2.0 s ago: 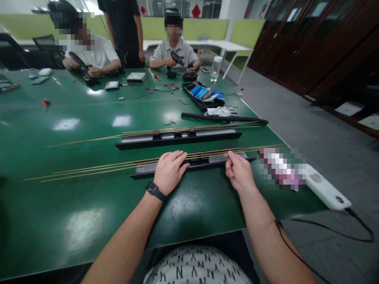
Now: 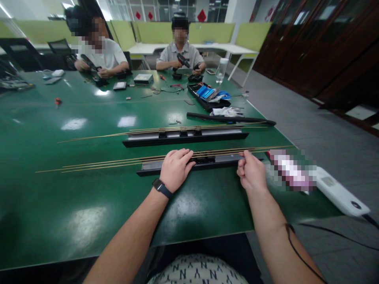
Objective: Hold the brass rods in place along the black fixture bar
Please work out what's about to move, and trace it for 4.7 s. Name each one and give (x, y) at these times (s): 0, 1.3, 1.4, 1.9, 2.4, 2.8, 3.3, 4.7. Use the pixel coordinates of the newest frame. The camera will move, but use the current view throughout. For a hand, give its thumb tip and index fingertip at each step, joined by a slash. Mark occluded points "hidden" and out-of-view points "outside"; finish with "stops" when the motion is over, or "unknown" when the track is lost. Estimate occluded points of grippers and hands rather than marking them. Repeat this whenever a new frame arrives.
right hand: (245, 148)/(242, 154) (236, 149)/(234, 154) (236, 148)/(233, 153) (234, 146)/(230, 153) (234, 146)/(227, 155) stops

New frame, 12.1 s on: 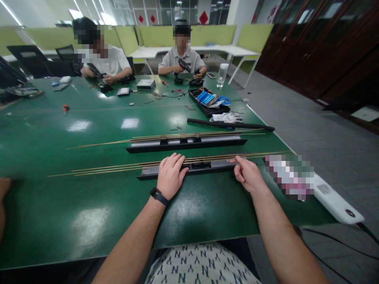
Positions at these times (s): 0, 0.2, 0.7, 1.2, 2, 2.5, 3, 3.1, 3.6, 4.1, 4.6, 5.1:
long thin brass rod: (180, 165) (180, 164) (180, 164) (179, 164) (189, 163) (198, 161) (184, 163) (178, 164) (185, 163) (198, 161) (184, 163) (178, 164)
right hand: (235, 156)/(231, 161) (235, 156)/(231, 161) (235, 156)/(231, 161) (235, 156)/(232, 160) (244, 153)/(243, 159) (251, 153)/(250, 158) (238, 155)/(236, 160) (234, 157)/(231, 161) (240, 155)/(238, 159) (253, 153)/(251, 157) (238, 155)/(235, 159) (233, 157)/(230, 160)

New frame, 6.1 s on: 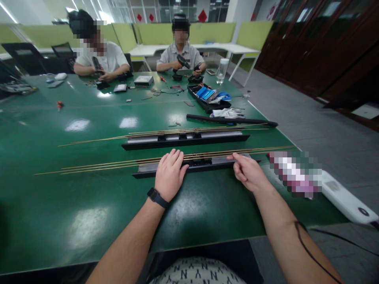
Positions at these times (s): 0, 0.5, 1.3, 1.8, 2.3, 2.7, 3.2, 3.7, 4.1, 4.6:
long thin brass rod: (175, 161) (183, 160) (202, 157) (184, 159) (173, 161) (176, 161) (178, 161) (173, 162) (168, 163) (164, 164)
right hand: (233, 153)/(228, 157) (240, 152)/(236, 155) (259, 149)/(257, 153) (241, 151)/(239, 155) (231, 153)/(227, 157) (235, 152)/(231, 156) (236, 152)/(232, 156) (233, 152)/(231, 157) (232, 152)/(230, 156) (229, 153)/(225, 157)

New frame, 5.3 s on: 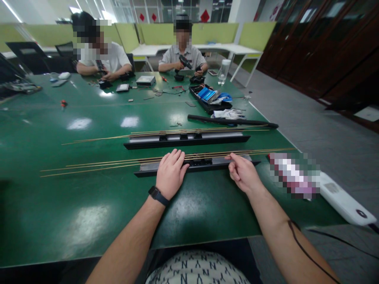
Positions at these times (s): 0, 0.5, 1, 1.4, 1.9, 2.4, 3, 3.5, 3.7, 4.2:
long thin brass rod: (163, 163) (159, 164) (155, 164) (153, 163) (151, 163) (150, 163) (154, 164) (161, 164) (157, 164) (161, 164)

